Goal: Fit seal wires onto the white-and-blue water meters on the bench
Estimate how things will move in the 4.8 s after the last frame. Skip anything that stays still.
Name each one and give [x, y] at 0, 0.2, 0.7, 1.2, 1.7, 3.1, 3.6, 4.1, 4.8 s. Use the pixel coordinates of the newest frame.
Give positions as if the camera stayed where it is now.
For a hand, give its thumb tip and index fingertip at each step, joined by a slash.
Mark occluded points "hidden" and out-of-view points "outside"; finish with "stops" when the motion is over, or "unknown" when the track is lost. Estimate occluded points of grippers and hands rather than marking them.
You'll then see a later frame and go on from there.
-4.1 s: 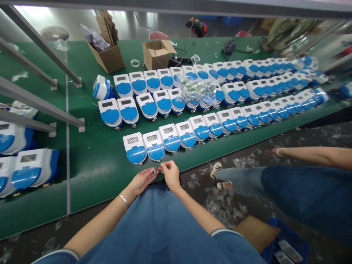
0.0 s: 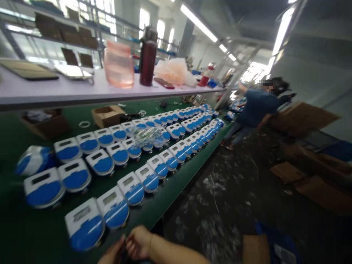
thin seal wire with small seal: hidden [123, 240] [122, 240] [122, 238] [123, 231] hidden hidden hidden hidden
thin seal wire with small seal: hidden hidden hidden hidden hidden hidden hidden [166, 141] [118, 229]

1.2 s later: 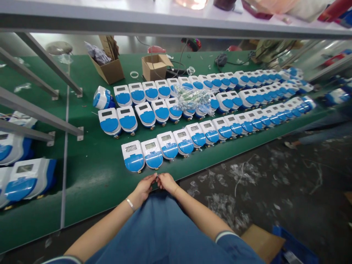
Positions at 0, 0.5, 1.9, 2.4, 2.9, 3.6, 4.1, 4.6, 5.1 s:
thin seal wire with small seal: hidden hidden hidden hidden [220, 108] [158, 170] [147, 178] [138, 178] [137, 175]
right hand: [159, 177]/[158, 180] [160, 174]/[160, 177] [174, 162]/[173, 166] [213, 98]/[213, 96] [218, 106]/[216, 106] [163, 170]/[158, 169] [153, 166]/[155, 167] [144, 174]/[142, 177] [141, 173]/[140, 176]

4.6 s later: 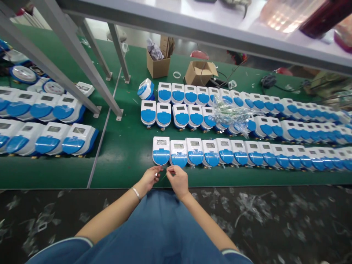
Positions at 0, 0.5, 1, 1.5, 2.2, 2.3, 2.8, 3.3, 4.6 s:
left hand: [162, 168]/[162, 167] [162, 168]/[159, 166] [161, 168]/[159, 170] [153, 169]/[155, 170] [152, 174]/[155, 171] [152, 174]/[155, 171] [152, 174]/[154, 171] [152, 174]/[154, 171] [156, 177]/[157, 176]
right hand: [170, 170]/[167, 172] [166, 169]/[164, 171] [161, 166]/[161, 168] [167, 177]/[169, 178] [166, 168]/[167, 169] [167, 168]/[167, 169] [165, 168]/[166, 169] [165, 168]/[166, 169] [159, 174]/[159, 175]

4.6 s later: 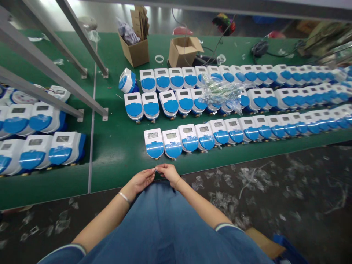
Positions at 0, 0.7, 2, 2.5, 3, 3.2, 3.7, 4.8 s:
thin seal wire with small seal: [156, 170] [158, 171] [157, 169] [157, 165] [157, 162] [157, 164] [157, 161] [158, 161]
left hand: [154, 170]/[155, 169] [156, 169]/[156, 170] [155, 167]/[156, 168] [155, 165]/[155, 166] [156, 163]/[156, 165] stops
right hand: [156, 167]/[157, 168] [160, 172]/[158, 176] [159, 169]/[158, 175] [159, 168]/[160, 175] [158, 165]/[157, 169] [157, 164]/[156, 167] [159, 164]/[158, 166] [159, 161]/[159, 167]

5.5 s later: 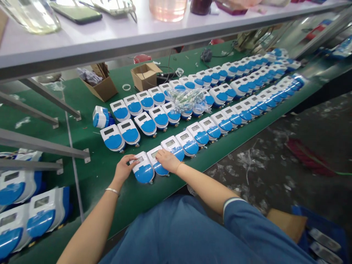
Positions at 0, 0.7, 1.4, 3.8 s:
right hand: [157, 157]/[156, 158] [175, 147]/[176, 148] [214, 126]/[215, 123] [212, 128]/[210, 129]

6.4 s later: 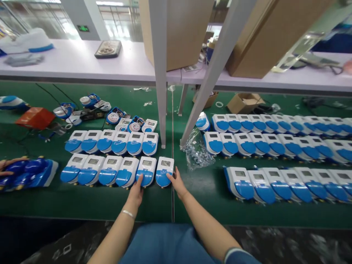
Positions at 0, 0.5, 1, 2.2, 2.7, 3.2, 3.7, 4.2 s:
white-and-blue water meter: [164, 172] [176, 183] [213, 181] stops
white-and-blue water meter: [146, 171] [158, 182] [195, 182] stops
thin seal wire with small seal: hidden hidden hidden [201, 154] [197, 197] [204, 223] [218, 217] [219, 205]
left hand: [146, 176]/[145, 174] [160, 187]/[154, 186] [197, 188]/[190, 188] [191, 188]/[182, 180] [198, 202]/[198, 194] [207, 240]/[206, 229] [215, 215]/[214, 208] [215, 205]/[215, 201]
right hand: [167, 174]/[174, 166] [176, 186]/[182, 173] [214, 182]/[216, 173] [200, 157]/[201, 158] [200, 205]/[200, 198] [220, 215]/[215, 210] [231, 206]/[229, 208] [226, 204]/[225, 206]

